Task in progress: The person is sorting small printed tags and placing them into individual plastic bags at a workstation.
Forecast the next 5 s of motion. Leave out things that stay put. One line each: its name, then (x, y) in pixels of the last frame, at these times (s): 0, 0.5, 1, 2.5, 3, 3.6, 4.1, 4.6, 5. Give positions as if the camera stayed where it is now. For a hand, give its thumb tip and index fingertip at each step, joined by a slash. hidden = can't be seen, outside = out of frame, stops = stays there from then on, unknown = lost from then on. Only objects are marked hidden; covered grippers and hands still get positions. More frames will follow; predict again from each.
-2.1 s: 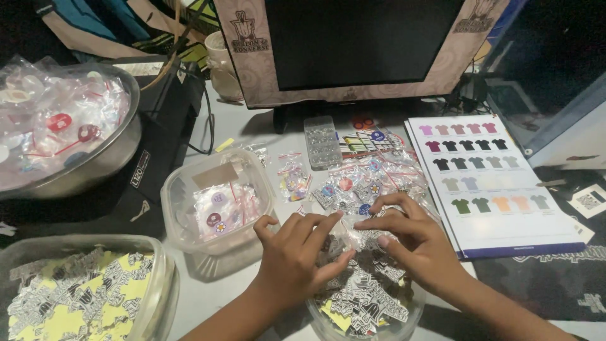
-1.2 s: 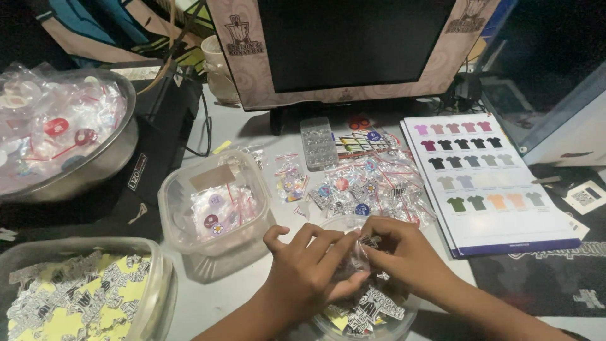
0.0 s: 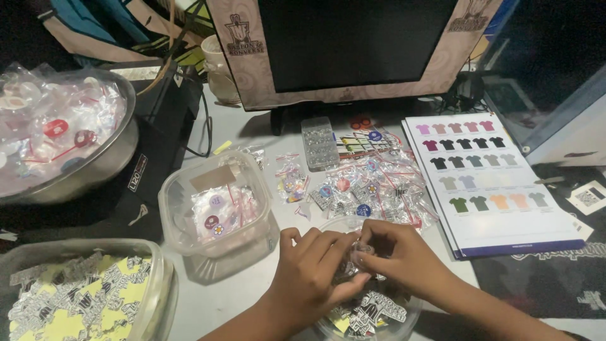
small clear zip bag with purple flower sticker: (354, 259) (350, 249) (353, 253) (355, 248) (344, 231) (377, 187) hidden hidden hidden
left hand: (366, 273)/(354, 236) (342, 247)/(347, 233) (346, 252)/(350, 232) (340, 247)/(346, 232) (326, 234)/(322, 214) (319, 240)/(311, 213) (301, 274)/(293, 272) (269, 308)/(269, 293) (287, 307)/(268, 273)
right hand: (352, 258)/(366, 257) (362, 243)/(361, 245) (357, 249)/(365, 249) (363, 250)/(376, 251) (365, 238)/(357, 207) (386, 191)/(385, 179) (369, 228)/(367, 171) (373, 196)/(374, 159) (374, 212)/(371, 210)

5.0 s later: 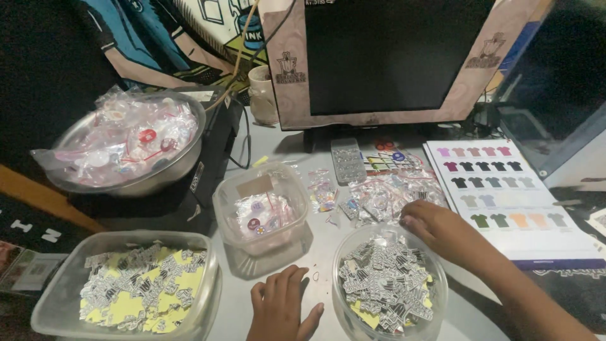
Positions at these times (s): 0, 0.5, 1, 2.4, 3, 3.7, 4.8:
small clear zip bag with red seal and purple sticker: (261, 227) (261, 227) (260, 217) (400, 223) (382, 202) (380, 203) (360, 195)
left hand: (322, 306)/(305, 272) (320, 306)/(303, 269) (316, 302)/(302, 276) (397, 241)/(409, 196) (387, 217)/(386, 191) (391, 220)/(388, 180) (376, 203)/(369, 180)
right hand: (403, 221)/(400, 220) (308, 213)/(305, 209) (272, 219)/(268, 217) (393, 227)/(390, 202) (403, 196)/(401, 194) (395, 206)/(398, 201) (381, 272)/(389, 277)

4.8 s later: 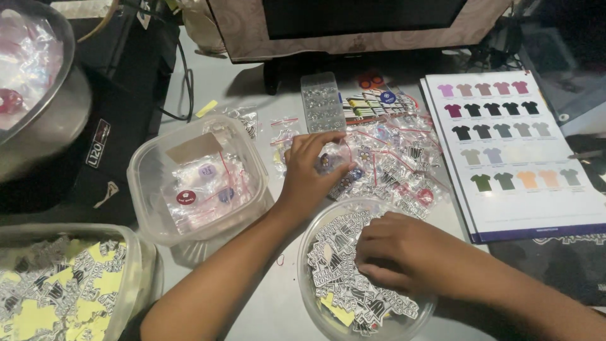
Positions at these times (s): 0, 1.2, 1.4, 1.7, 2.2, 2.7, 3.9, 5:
small clear zip bag with red seal and purple sticker: (334, 159) (341, 160) (338, 157) (332, 152) stops
small red bead: hidden hidden hidden hidden hidden (362, 138) (329, 160) (332, 159)
left hand: (354, 170)/(346, 139) (361, 181)/(355, 141) (358, 177)/(351, 137) (352, 167)/(343, 134) (346, 158)/(337, 128) (353, 167)/(342, 130) (349, 161)/(342, 132) (349, 159)/(341, 131)
right hand: (356, 270)/(367, 273) (373, 157)/(373, 149) (351, 254)/(346, 234) (332, 233)/(320, 218) (319, 238)/(329, 237) (367, 134)/(364, 139) (359, 243)/(353, 244) (364, 267)/(366, 268)

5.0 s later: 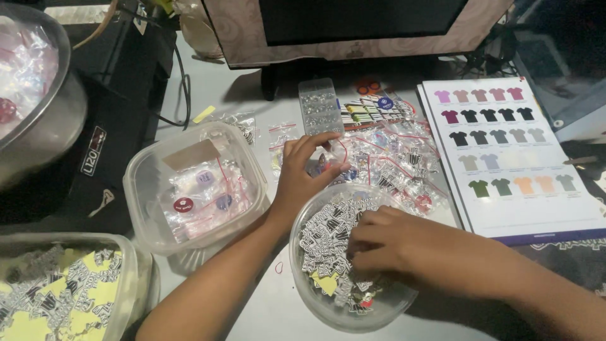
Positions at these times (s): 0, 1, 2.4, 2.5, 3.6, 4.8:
left hand: (347, 167)/(340, 138) (346, 167)/(340, 139) (346, 167)/(340, 141) (346, 167)/(340, 140) (346, 168)/(340, 140) (355, 180)/(348, 144)
right hand: (364, 276)/(366, 277) (367, 276)/(387, 270) (382, 229)/(360, 208) (378, 242)/(362, 225) (363, 280)/(372, 278) (370, 155)/(364, 149)

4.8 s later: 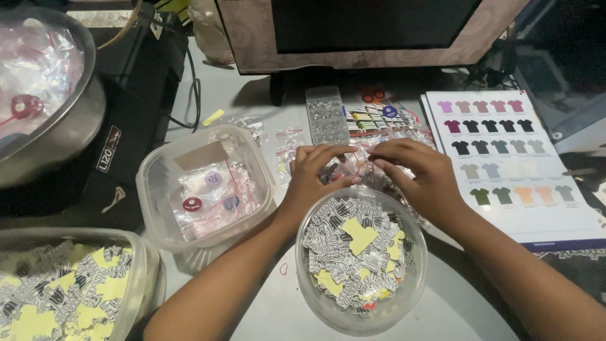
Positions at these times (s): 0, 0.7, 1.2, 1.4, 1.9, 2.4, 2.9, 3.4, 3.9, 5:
small red and white bead: (369, 306) (369, 306) (369, 306) (369, 306) (369, 306) (369, 306) (369, 306) (369, 306) (389, 308) (359, 228)
right hand: (376, 160)/(371, 154) (386, 301)/(387, 281) (377, 282)/(384, 288) (375, 290)/(390, 288) (378, 296)/(388, 283) (369, 294)/(380, 297) (366, 296)/(380, 297) outside/(378, 321) (384, 321)/(399, 320) (367, 234)/(350, 223)

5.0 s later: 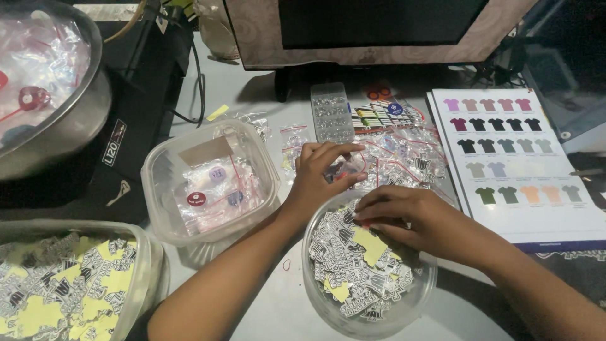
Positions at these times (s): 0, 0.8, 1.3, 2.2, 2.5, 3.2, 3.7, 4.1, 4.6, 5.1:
small red and white bead: (364, 224) (374, 182) (379, 159) hidden hidden hidden hidden hidden hidden hidden
small yellow bead: hidden hidden hidden hidden hidden hidden (352, 224) (352, 199) (353, 171) (353, 172)
right hand: (371, 231)/(354, 219) (373, 226)/(364, 223) (374, 165)/(379, 148) (379, 163)/(381, 155) (367, 232)/(369, 222) (369, 216)/(365, 213) (358, 233)/(358, 223) (366, 218)/(361, 214) (386, 170)/(377, 165) (385, 305)/(351, 270)

